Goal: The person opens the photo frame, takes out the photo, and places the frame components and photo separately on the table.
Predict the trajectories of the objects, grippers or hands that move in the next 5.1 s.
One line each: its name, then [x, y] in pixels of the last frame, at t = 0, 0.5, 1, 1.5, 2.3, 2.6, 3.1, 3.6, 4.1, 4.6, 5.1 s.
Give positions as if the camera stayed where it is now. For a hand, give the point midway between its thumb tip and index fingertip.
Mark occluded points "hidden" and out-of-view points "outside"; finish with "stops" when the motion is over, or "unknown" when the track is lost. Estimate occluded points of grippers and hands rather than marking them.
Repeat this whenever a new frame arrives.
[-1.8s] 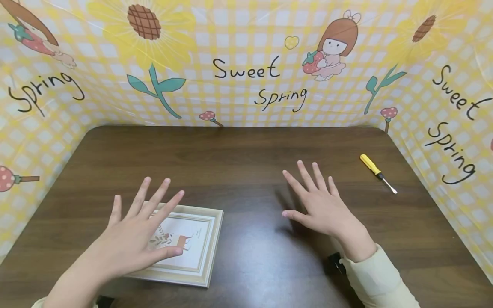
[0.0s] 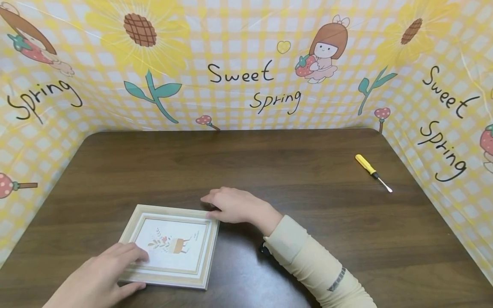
cream photo frame: [169, 244] [169, 244] [171, 241] [180, 235] [195, 223] [203, 218] [222, 209] [233, 205] [245, 202] [251, 200] [251, 201]
left hand: [140, 273] [140, 275] [142, 271] [148, 257] [162, 240] [169, 231] [187, 217] [198, 211] [209, 204] [218, 198] [209, 185]
right hand: [197, 207] [195, 215] [199, 212] [208, 211] [225, 208] [232, 206] [249, 202] [261, 201] [270, 200] [275, 202] [275, 176]

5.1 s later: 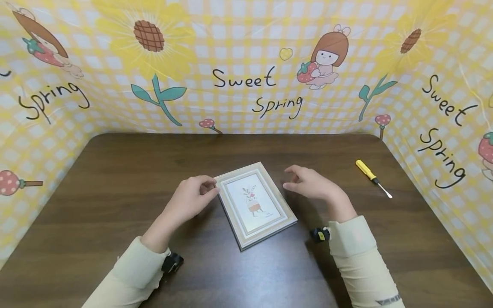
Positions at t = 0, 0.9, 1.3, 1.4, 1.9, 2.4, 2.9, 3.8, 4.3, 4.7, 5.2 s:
cream photo frame: [252, 203] [252, 203] [253, 202] [253, 203] [257, 201] [262, 200] stops
left hand: [211, 186] [214, 197] [214, 195] [214, 194] [221, 188] [228, 185] [228, 194] [230, 208] stops
right hand: [276, 179] [258, 175] [261, 177] [262, 178] [269, 180] [276, 182] [281, 171] [275, 172] [273, 174] [275, 172] [278, 172]

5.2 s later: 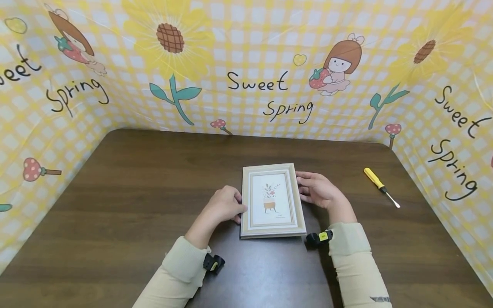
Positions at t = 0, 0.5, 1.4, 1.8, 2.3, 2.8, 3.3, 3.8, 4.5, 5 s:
cream photo frame: [270, 199] [270, 199] [270, 195] [271, 194] [270, 191] [271, 189] [271, 189] [270, 187] [270, 186] [264, 186]
left hand: [236, 205] [237, 205] [237, 203] [237, 202] [238, 206] [242, 194] [262, 184] [266, 185] [265, 187] [257, 186]
right hand: [286, 174] [286, 173] [287, 169] [287, 169] [286, 167] [285, 164] [284, 161] [282, 158] [283, 157] [285, 161]

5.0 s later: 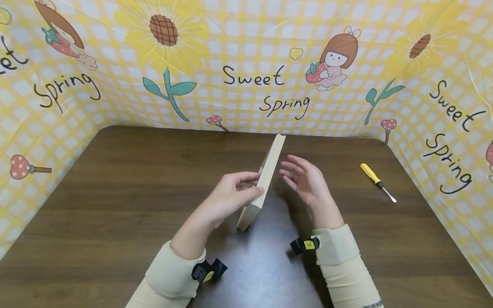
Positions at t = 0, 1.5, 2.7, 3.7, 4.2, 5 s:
cream photo frame: [261, 181] [243, 181] [244, 183] [243, 185] [243, 184] [248, 187]
left hand: [254, 182] [223, 172] [215, 180] [212, 181] [213, 182] [216, 192]
right hand: [282, 157] [269, 170] [258, 178] [260, 178] [260, 177] [265, 175]

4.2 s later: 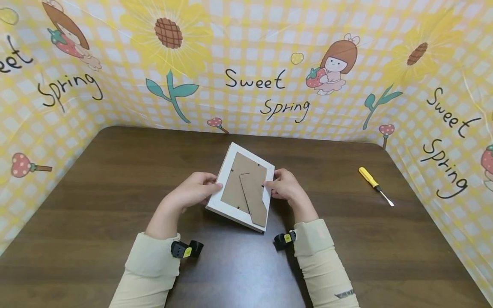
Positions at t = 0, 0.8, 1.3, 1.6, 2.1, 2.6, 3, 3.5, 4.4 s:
cream photo frame: [243, 186] [248, 189] [249, 191] stops
left hand: [214, 183] [216, 193] [217, 198] [216, 200] [218, 200] [219, 202] [219, 202] [220, 191] [217, 196]
right hand: [260, 179] [265, 177] [266, 178] [267, 177] [267, 177] [268, 176] [269, 176] [301, 165] [357, 163]

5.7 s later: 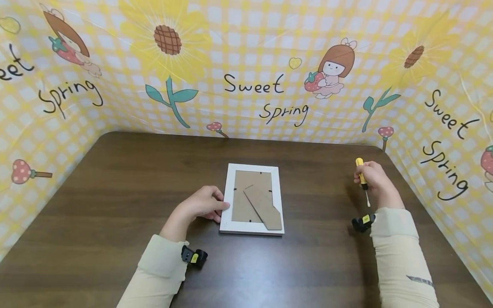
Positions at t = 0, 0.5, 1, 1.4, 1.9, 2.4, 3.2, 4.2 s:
yellow-handled screwdriver: [363, 181] [342, 166] [302, 156] [290, 164] [270, 175] [265, 179] [260, 180] [257, 180]
left hand: [218, 204] [219, 195] [219, 194] [219, 193] stops
right hand: [345, 170] [331, 155] [316, 139] [302, 149] [281, 157] [275, 160] [273, 165] [270, 164]

